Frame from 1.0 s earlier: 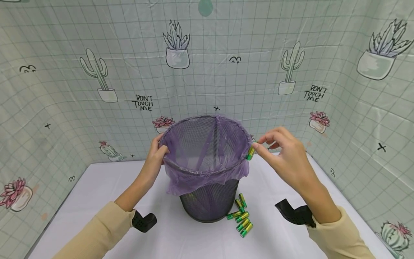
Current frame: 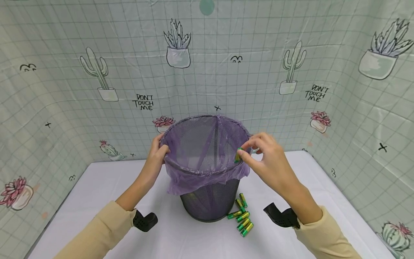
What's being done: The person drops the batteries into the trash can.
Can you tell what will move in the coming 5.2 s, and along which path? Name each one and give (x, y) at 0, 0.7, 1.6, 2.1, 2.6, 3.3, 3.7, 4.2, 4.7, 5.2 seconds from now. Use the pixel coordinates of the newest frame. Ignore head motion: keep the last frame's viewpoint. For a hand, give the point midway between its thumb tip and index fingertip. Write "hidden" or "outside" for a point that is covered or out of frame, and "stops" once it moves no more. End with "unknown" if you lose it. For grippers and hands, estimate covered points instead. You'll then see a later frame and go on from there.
right hand: (243, 153) (245, 153) (263, 171) (258, 185) (254, 195) (248, 203) stops

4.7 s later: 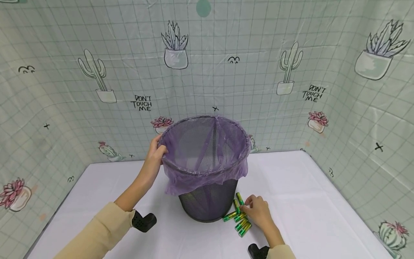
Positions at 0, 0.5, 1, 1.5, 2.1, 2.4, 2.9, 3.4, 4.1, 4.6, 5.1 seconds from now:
green and yellow battery: (240, 199) (241, 199) (242, 199) (247, 199) (253, 189) (253, 181) (251, 166) (246, 159) (235, 155) (230, 155) hidden
right hand: (245, 205) (245, 203) (248, 203) (253, 198) (256, 186) (257, 177) (258, 162) (251, 153) (240, 149) (233, 151) (235, 157)

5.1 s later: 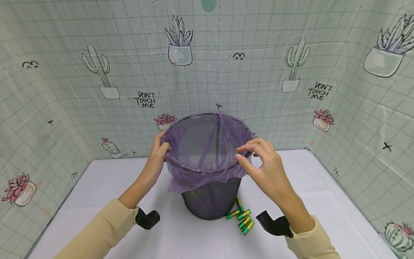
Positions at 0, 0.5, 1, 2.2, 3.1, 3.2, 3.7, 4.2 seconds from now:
right hand: (239, 156) (249, 159) (259, 176) (255, 212) (253, 221) (252, 221) stops

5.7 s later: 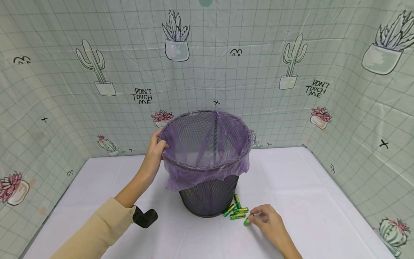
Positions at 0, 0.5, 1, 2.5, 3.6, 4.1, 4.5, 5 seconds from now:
green and yellow battery: (248, 219) (253, 210) (255, 190) (237, 150) hidden hidden hidden hidden
right hand: (250, 213) (253, 204) (256, 185) (238, 143) (243, 151) (253, 157) (254, 170) (253, 188)

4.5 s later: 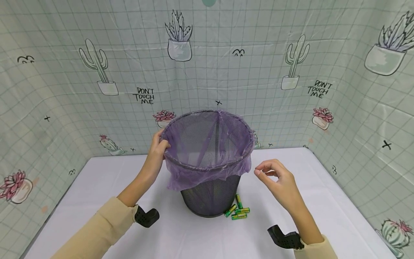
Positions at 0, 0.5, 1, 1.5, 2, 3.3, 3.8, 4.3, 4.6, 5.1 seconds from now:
green and yellow battery: (243, 211) (243, 211) (243, 211) (243, 211) (243, 211) (245, 212) (250, 204) (252, 192) (255, 183) (252, 163)
right hand: (256, 170) (255, 188) (253, 199) (251, 206) (250, 209) (252, 210) (253, 198) (256, 188) (260, 178) (258, 157)

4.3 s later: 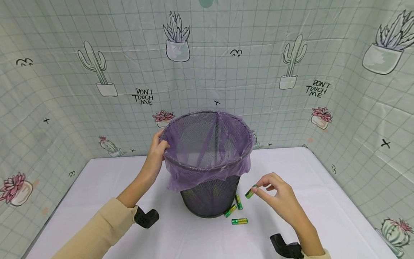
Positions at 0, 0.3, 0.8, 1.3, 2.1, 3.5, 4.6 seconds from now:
green and yellow battery: (251, 192) (253, 182) (250, 163) (237, 152) (234, 153) hidden hidden
right hand: (256, 187) (259, 178) (256, 157) (242, 145) (236, 152) (254, 185) (247, 218)

